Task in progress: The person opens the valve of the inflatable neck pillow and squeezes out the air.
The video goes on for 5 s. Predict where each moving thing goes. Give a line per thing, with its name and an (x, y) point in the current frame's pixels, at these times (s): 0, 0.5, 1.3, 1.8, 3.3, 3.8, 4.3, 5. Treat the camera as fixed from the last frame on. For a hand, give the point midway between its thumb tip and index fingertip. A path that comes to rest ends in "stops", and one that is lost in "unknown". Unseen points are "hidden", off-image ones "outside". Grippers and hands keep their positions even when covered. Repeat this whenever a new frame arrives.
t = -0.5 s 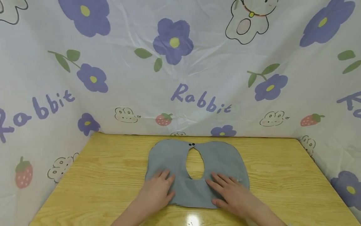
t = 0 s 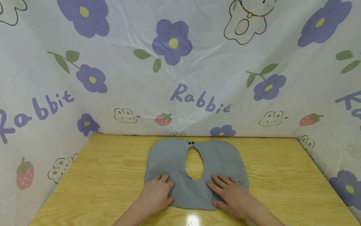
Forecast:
left hand: (171, 190) (188, 196) (188, 196) (183, 152) (176, 148) (175, 158) (175, 160) (172, 180)
right hand: (202, 190) (194, 194) (193, 197) (198, 156) (201, 151) (207, 160) unknown

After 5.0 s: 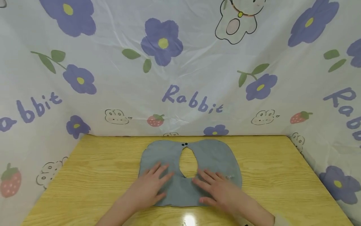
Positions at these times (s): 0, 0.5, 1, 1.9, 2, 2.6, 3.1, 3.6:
gray inflatable neck pillow: (190, 173) (189, 173) (189, 173) (190, 174) (190, 174) (192, 175) (196, 176) (198, 176)
left hand: (166, 182) (163, 191) (163, 193) (133, 171) (134, 171) (136, 175) (141, 175) (144, 175)
right hand: (190, 187) (187, 198) (186, 199) (234, 165) (233, 166) (234, 167) (238, 167) (240, 167)

